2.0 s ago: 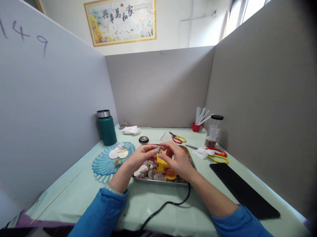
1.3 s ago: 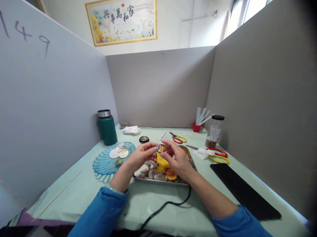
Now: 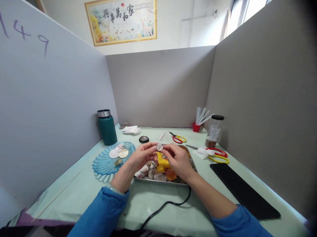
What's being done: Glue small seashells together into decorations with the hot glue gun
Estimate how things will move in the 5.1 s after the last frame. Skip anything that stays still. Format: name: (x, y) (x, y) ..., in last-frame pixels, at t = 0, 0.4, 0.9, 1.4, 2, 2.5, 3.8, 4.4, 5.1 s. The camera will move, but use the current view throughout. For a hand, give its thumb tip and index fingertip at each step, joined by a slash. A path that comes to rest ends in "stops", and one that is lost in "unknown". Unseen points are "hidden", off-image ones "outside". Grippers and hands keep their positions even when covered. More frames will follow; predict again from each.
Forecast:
yellow hot glue gun: (163, 163) (163, 163) (163, 163) (163, 163) (163, 163) (163, 163) (163, 163) (163, 163) (167, 150)
round gray seashell decoration: (159, 147) (157, 146) (156, 145) (156, 147) (155, 145) (154, 144) (155, 146) (153, 146) (150, 144)
left hand: (157, 148)/(161, 146) (157, 148)/(160, 146) (155, 146)/(158, 144) (156, 148)/(159, 143) (155, 146)/(157, 141) (154, 147)/(157, 141) (156, 148)/(158, 143) (155, 147)/(156, 142) (152, 143)/(153, 141)
right hand: (164, 150)/(162, 151) (164, 150)/(165, 152) (166, 149)/(167, 155) (163, 151)/(162, 153) (167, 149)/(164, 151) (166, 149)/(170, 157) (173, 142)/(172, 148) (171, 147)/(171, 141) (171, 152)/(169, 149)

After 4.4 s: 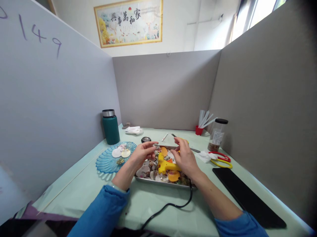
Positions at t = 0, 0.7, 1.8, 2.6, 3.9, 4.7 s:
yellow hot glue gun: (166, 166) (169, 152) (173, 141) stops
round gray seashell decoration: (155, 147) (152, 145) (153, 146) (153, 146) (154, 147) (110, 151)
left hand: (157, 148)/(159, 143) (154, 144)/(155, 142) (156, 146)/(157, 144) (156, 146)/(158, 143) (156, 146)/(157, 142) (112, 155)/(115, 151)
right hand: (173, 149)/(173, 143) (173, 154)/(171, 151) stops

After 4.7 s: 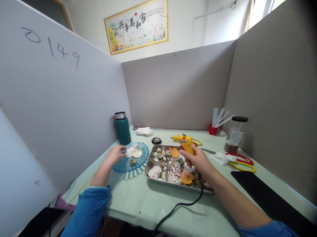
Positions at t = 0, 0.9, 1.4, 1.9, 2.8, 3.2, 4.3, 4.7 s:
yellow hot glue gun: (185, 142) (184, 142) (185, 142) (185, 142) (185, 142) (185, 144) (180, 163) (180, 163)
round gray seashell decoration: (123, 151) (125, 154) (126, 157) stops
small white seashell: hidden hidden hidden hidden hidden (162, 149) (168, 147) (169, 149)
left hand: (125, 155)/(127, 151) (139, 151)/(140, 153) (157, 154)/(161, 154) (159, 161)/(165, 162) (170, 165)/(170, 166) (164, 149)/(163, 151) (168, 149)/(167, 148) (169, 149)/(168, 149)
right hand: (180, 150)/(181, 151) (180, 150)/(181, 151) (180, 150)/(181, 151) (180, 150)/(182, 151) (180, 150)/(181, 152) (182, 152)/(183, 150) (172, 149)/(171, 151) (174, 149)/(173, 151)

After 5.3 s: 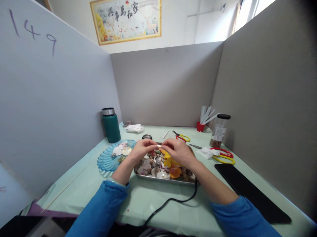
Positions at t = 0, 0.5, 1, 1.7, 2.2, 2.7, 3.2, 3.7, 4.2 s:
yellow hot glue gun: (168, 159) (168, 159) (168, 159) (170, 156) (170, 140) (164, 147) stops
small white seashell: (159, 146) (157, 145) (156, 144) (152, 141) (151, 140) stops
left hand: (159, 146)/(158, 147) (158, 146)/(157, 146) (157, 145)/(156, 145) (154, 141)/(152, 142) (154, 140)/(152, 141) (151, 137)/(149, 138) stops
right hand: (164, 146)/(163, 148) (169, 142)/(164, 141) (170, 143)/(165, 142) (174, 159)/(175, 156) (167, 148)/(166, 147) (168, 154)/(164, 150) (172, 157)/(163, 151) stops

